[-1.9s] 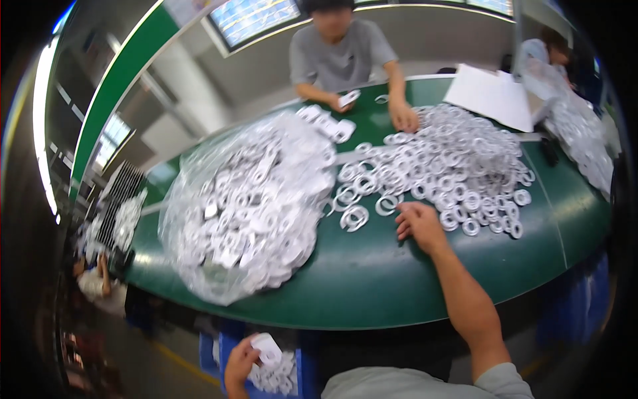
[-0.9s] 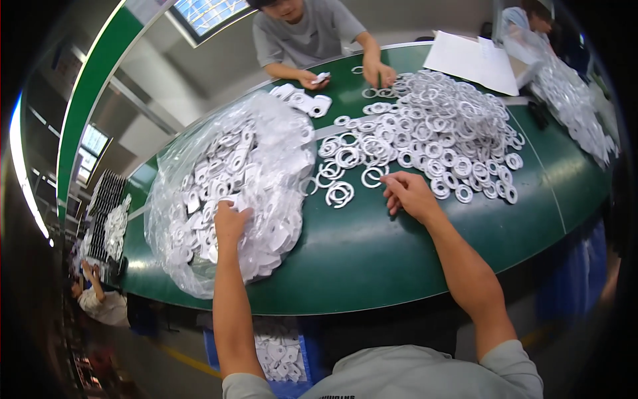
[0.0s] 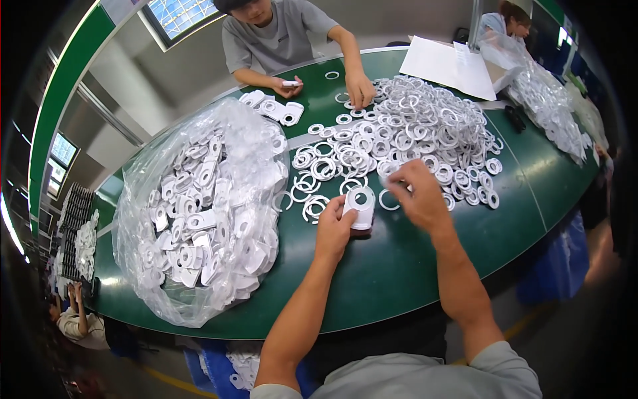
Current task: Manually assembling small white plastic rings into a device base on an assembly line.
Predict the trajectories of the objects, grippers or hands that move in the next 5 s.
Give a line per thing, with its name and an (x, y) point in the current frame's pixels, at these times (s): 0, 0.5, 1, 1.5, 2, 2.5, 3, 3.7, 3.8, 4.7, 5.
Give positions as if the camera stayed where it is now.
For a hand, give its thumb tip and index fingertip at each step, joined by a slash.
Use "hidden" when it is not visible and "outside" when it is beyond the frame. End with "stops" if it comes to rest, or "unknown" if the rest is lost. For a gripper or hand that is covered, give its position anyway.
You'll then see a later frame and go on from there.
white plastic device base: (359, 207) (350, 210) (344, 209) (347, 210) (357, 215) (355, 210) (361, 215) (366, 216) (367, 214) (337, 224) (338, 214)
wide white plastic ring: (393, 182) (348, 200) (342, 199) (346, 198) (357, 204) (354, 200) (363, 204) (366, 207) (367, 206) (342, 217) (339, 213)
thin white split ring: (390, 199) (390, 199) (382, 186) (368, 199) (378, 215) (378, 183) (364, 203) (368, 206) (368, 205) (343, 216) (340, 213)
left hand: (356, 210)/(353, 196) (340, 201)/(345, 198) (338, 200)/(342, 198) (338, 199)/(346, 197) (347, 203)/(356, 200) (343, 199)/(353, 196) (344, 200)/(362, 202) (356, 208)/(363, 202) (360, 209)/(364, 202) (331, 210)/(330, 204) (340, 212)/(335, 202)
right hand: (392, 189)/(394, 182) (384, 196)/(382, 189) (389, 194)/(393, 191) (374, 202)/(369, 201) (374, 203)/(367, 194) (389, 183)/(383, 184) (376, 198)/(373, 200) (364, 221)/(372, 206) (364, 220)/(375, 204) (352, 220)/(352, 229) (349, 225)/(348, 223)

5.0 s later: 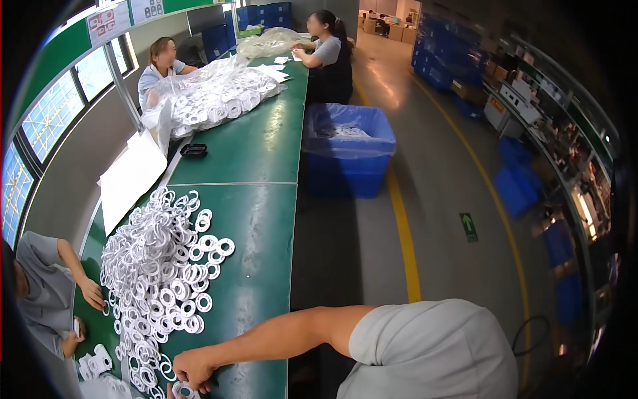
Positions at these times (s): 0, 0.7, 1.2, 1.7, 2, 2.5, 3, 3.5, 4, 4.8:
white plastic device base: (184, 392) (198, 395) (202, 395) outside hidden hidden hidden hidden hidden hidden
wide white plastic ring: (184, 391) (195, 392) (203, 392) outside hidden hidden hidden hidden hidden hidden
thin white split ring: (184, 390) (195, 391) (203, 392) outside hidden hidden hidden hidden hidden hidden
white plastic device base: hidden hidden hidden hidden hidden hidden (178, 384) (191, 385) (192, 383) (199, 391)
wide white plastic ring: hidden hidden hidden hidden hidden hidden hidden (182, 370) (188, 378) (185, 386)
left hand: (180, 395)/(174, 389) (182, 390)/(184, 384) (192, 389)/(191, 385) outside unknown
right hand: (198, 387)/(197, 386) (190, 386)/(192, 383) (192, 386)/(198, 380) (171, 350)/(180, 354) (170, 355)/(181, 358) (167, 338)/(175, 341) (180, 306)/(175, 292) (177, 362)/(172, 357) (182, 370)/(179, 364) (190, 377)/(182, 375)

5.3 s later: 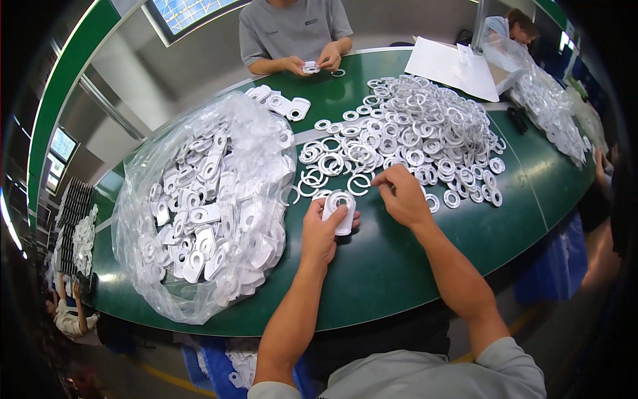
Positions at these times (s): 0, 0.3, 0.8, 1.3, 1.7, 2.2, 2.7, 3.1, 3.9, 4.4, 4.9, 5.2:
white plastic device base: (339, 213) (331, 209) (348, 221) (360, 211) (342, 210) (353, 214) (354, 218) (348, 215) (345, 219) (339, 211) (338, 214) (336, 216)
wide white plastic ring: (340, 203) (330, 200) (353, 212) (362, 209) (345, 201) (353, 205) (354, 208) (350, 206) (347, 211) (345, 204) (344, 211) (344, 210)
thin white split ring: (359, 185) (351, 181) (359, 198) (362, 194) (376, 181) (355, 202) (355, 206) (350, 205) (348, 209) (346, 202) (345, 209) (345, 209)
left hand: (339, 202)/(339, 199) (326, 201)/(331, 196) (344, 213)/(345, 208) (355, 215)/(356, 206) (345, 210)/(344, 205) (334, 200)/(349, 199) (343, 205)/(353, 202) (341, 207)/(347, 197) (338, 210)/(343, 196) (342, 211)/(338, 196) (345, 224)/(342, 197) (343, 216)/(339, 199)
right hand: (381, 188)/(375, 184) (358, 191)/(360, 184) (363, 196)/(361, 190) (363, 190)/(365, 203) (379, 177)/(375, 182) (365, 192)/(366, 198) (363, 198)/(367, 202) (350, 221)/(357, 210) (362, 203)/(358, 207) (358, 210)/(357, 207) (356, 216)/(351, 208) (353, 214)/(345, 195)

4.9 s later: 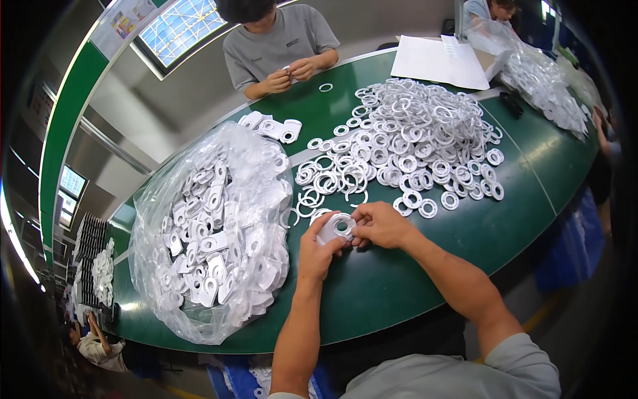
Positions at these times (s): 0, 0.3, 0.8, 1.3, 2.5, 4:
white plastic device base: (336, 230) (335, 233) (337, 244) (319, 251) hidden hidden
thin white split ring: (342, 225) (342, 225) (343, 238) hidden hidden hidden
left hand: (344, 239)/(338, 214) (341, 232)/(336, 216) (337, 230)/(340, 228) (322, 233)/(319, 236) (223, 363)/(219, 359) (346, 212)/(350, 203)
right hand: (354, 231)/(350, 223) (351, 228)/(342, 212) (344, 229)/(351, 229) (332, 238)/(337, 236) (367, 189)/(362, 198) (363, 206)/(369, 203)

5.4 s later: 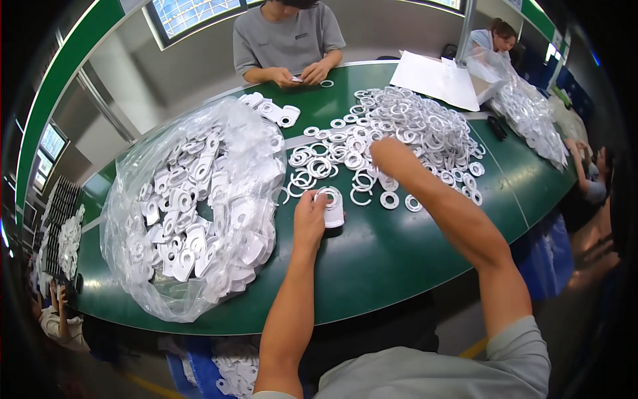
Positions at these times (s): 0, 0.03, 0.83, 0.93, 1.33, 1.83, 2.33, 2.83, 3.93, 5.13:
white plastic device base: (331, 207) (331, 208) (334, 208) (332, 208) (332, 211) (335, 213) (338, 192) (305, 214) (311, 218) hidden
wide white plastic ring: (328, 198) (328, 198) (332, 199) (331, 198) (331, 201) (333, 204) (322, 205) (310, 207) (316, 212) hidden
thin white split ring: hidden hidden (334, 197) (331, 196) (331, 200) (334, 202) (323, 204) (311, 206) (317, 212) hidden
left hand: (319, 196)/(321, 197) (321, 196)/(322, 197) (313, 193)/(327, 195) (313, 193)/(326, 195) (314, 194)/(325, 196) (322, 196)/(329, 197) (331, 194)/(326, 187) (300, 203)/(298, 187) (308, 218)/(313, 201) (180, 261)/(170, 254)
right hand: (367, 150)/(368, 147) (370, 156)/(372, 154) (342, 188)/(343, 196) (342, 186)/(343, 196) (342, 189)/(345, 200) (341, 197)/(346, 201) (330, 208)/(338, 201) (325, 209)/(323, 211) (322, 207)/(329, 209) (381, 169)/(375, 174)

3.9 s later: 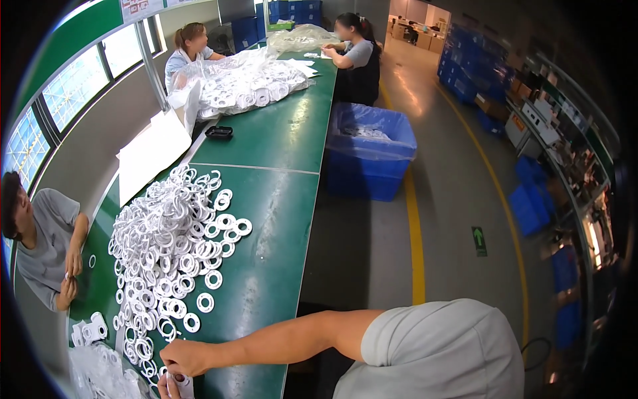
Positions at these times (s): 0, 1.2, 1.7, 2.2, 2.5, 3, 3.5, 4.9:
white plastic device base: hidden hidden (170, 387) (190, 365) (190, 364) (177, 374) (180, 368) (188, 362)
wide white plastic ring: hidden hidden hidden (176, 331) (179, 365) (170, 375) (171, 367) (179, 358)
thin white split ring: hidden (177, 343) (177, 343) (177, 343) (176, 341) (174, 339) (165, 336) (176, 358)
left hand: (180, 384)/(168, 370) outside (155, 386)/(150, 385) (169, 363)/(176, 359) (169, 362)/(172, 355) (158, 375)/(163, 365) (165, 367)/(165, 361) (167, 366)/(174, 353)
right hand: (173, 372)/(178, 368) (165, 301)/(169, 306) (187, 306)/(186, 298) (171, 322)/(175, 318) (167, 350)/(166, 344) (181, 339)/(180, 332) (166, 328)/(166, 325) (173, 348)/(178, 344)

